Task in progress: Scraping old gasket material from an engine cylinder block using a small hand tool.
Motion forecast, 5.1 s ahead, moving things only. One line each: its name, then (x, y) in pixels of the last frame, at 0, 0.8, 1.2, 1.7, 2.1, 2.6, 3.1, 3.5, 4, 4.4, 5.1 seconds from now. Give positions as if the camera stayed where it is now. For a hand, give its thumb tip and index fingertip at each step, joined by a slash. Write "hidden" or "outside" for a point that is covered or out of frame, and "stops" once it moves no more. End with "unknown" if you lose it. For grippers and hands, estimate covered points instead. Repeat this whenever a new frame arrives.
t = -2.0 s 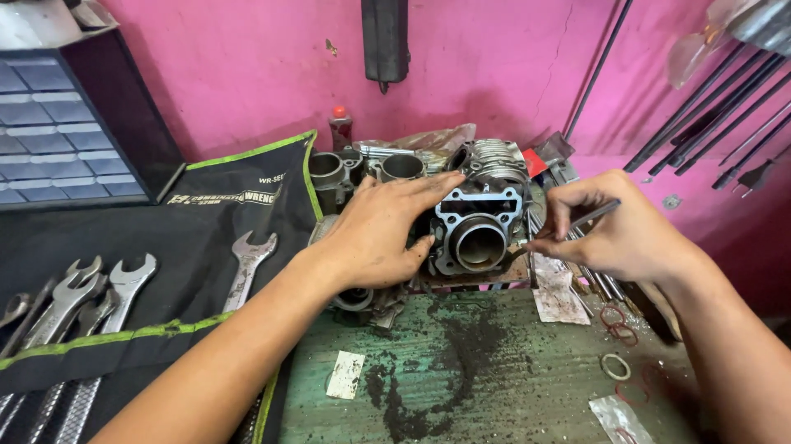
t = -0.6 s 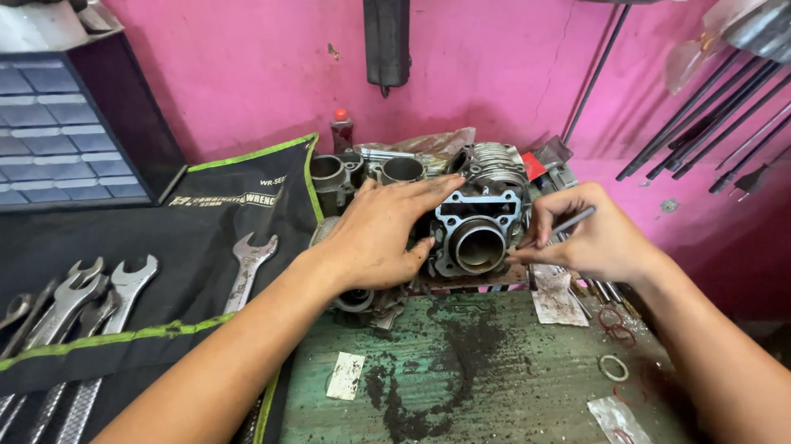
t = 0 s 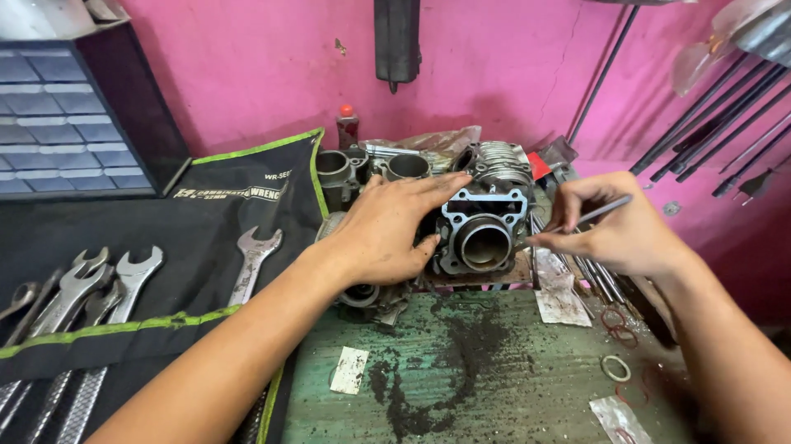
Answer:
thin metal scraper tool: (578, 221) (569, 225) (565, 232) (576, 228) (599, 204) (598, 201) (594, 204) (600, 205) (589, 207) (594, 199) (583, 188)
right hand: (528, 244)/(575, 242) (531, 253)/(570, 248) (538, 255)/(568, 252) (539, 256)/(580, 248) (548, 222)/(602, 224) (549, 216)/(607, 222) (545, 217)/(599, 222) (541, 208)/(601, 224) (532, 214)/(586, 224) (542, 203)/(588, 215) (558, 196)/(563, 197)

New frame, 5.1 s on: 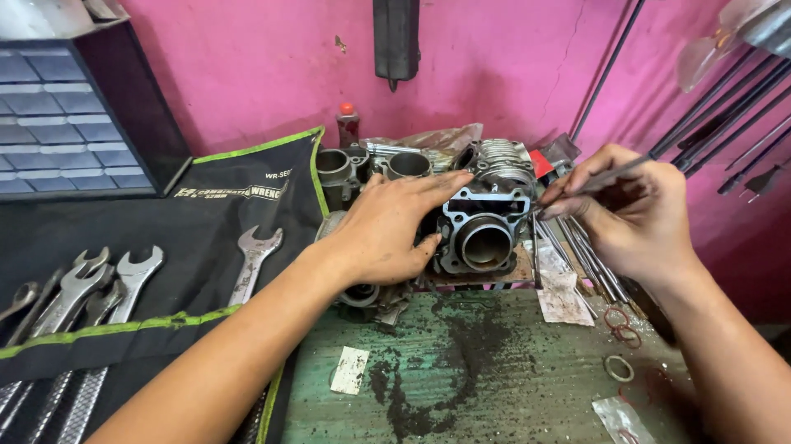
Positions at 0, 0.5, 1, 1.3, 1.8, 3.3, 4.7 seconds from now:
thin metal scraper tool: (586, 186) (570, 190) (582, 186) (574, 188) (586, 191) (540, 210) (530, 205)
right hand: (561, 194)/(566, 195) (548, 192)/(550, 200) (557, 192)/(567, 193) (553, 190)/(560, 203) (575, 196)/(573, 207) (504, 211)/(519, 226) (493, 207)/(514, 209)

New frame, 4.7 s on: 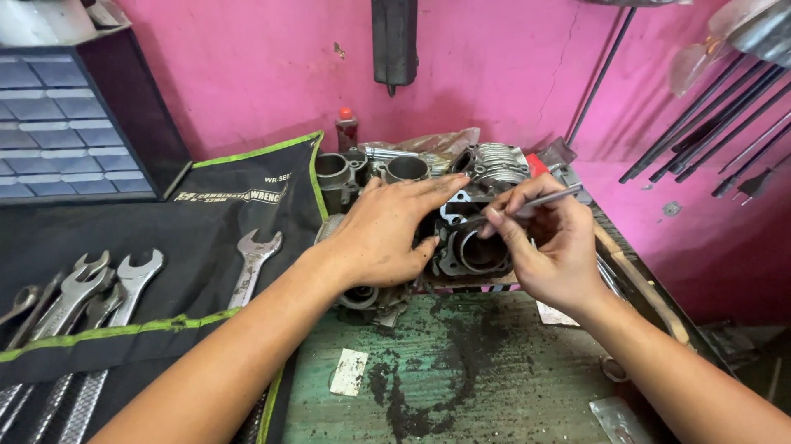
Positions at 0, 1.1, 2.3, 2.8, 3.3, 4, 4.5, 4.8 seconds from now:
thin metal scraper tool: (525, 207) (559, 188) (600, 186) (579, 187) (594, 180) (596, 174) (577, 179) (569, 187)
right hand: (489, 209)/(510, 211) (522, 190)/(546, 191) (563, 170)/(583, 187) (552, 181)/(559, 194) (566, 172)/(573, 181) (564, 165)/(585, 175) (546, 177)/(565, 182) (537, 185)/(553, 190)

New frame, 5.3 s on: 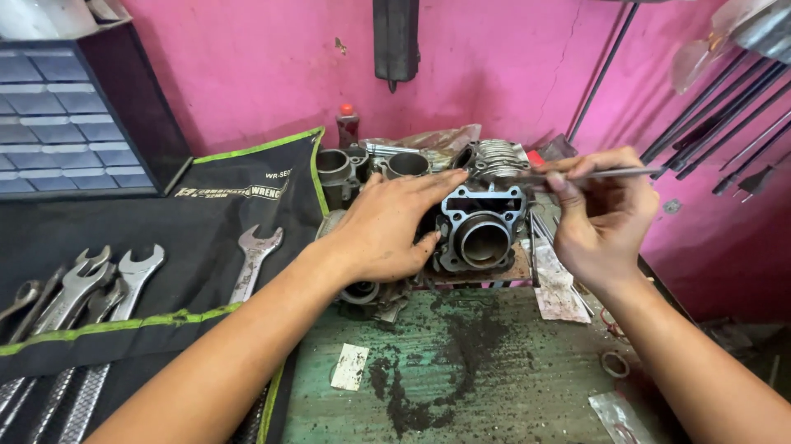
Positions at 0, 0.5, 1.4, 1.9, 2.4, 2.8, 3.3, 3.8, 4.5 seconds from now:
thin metal scraper tool: (583, 175) (601, 175) (605, 170) (599, 174) (622, 171) (610, 172) (593, 176) (598, 173) (582, 182)
right hand: (551, 170)/(575, 174) (568, 164)/(596, 174) (575, 160)/(602, 172) (563, 168)/(599, 176) (595, 156)/(627, 170) (576, 164)/(615, 174) (562, 178)/(582, 172) (571, 168)/(596, 169) (558, 167)/(583, 176)

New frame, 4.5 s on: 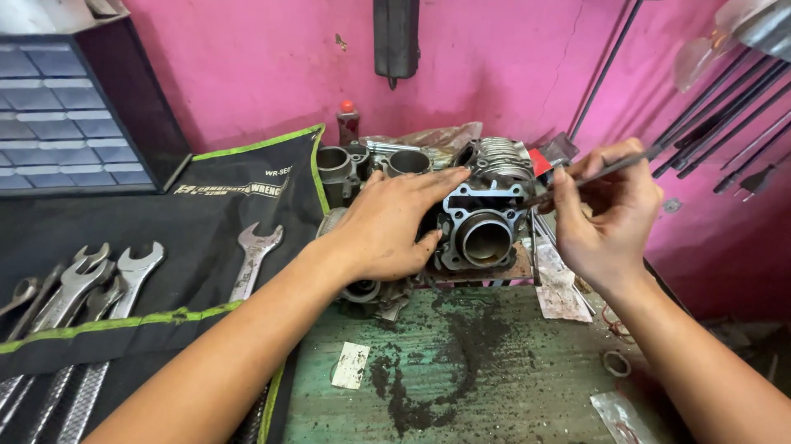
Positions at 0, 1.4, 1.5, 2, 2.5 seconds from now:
thin metal scraper tool: (586, 180) (569, 193) (560, 195) (589, 181) (580, 195)
right hand: (561, 165)/(586, 174) (535, 201)/(556, 199) (527, 209)/(550, 201) (546, 184)/(570, 187) (540, 197)/(564, 210)

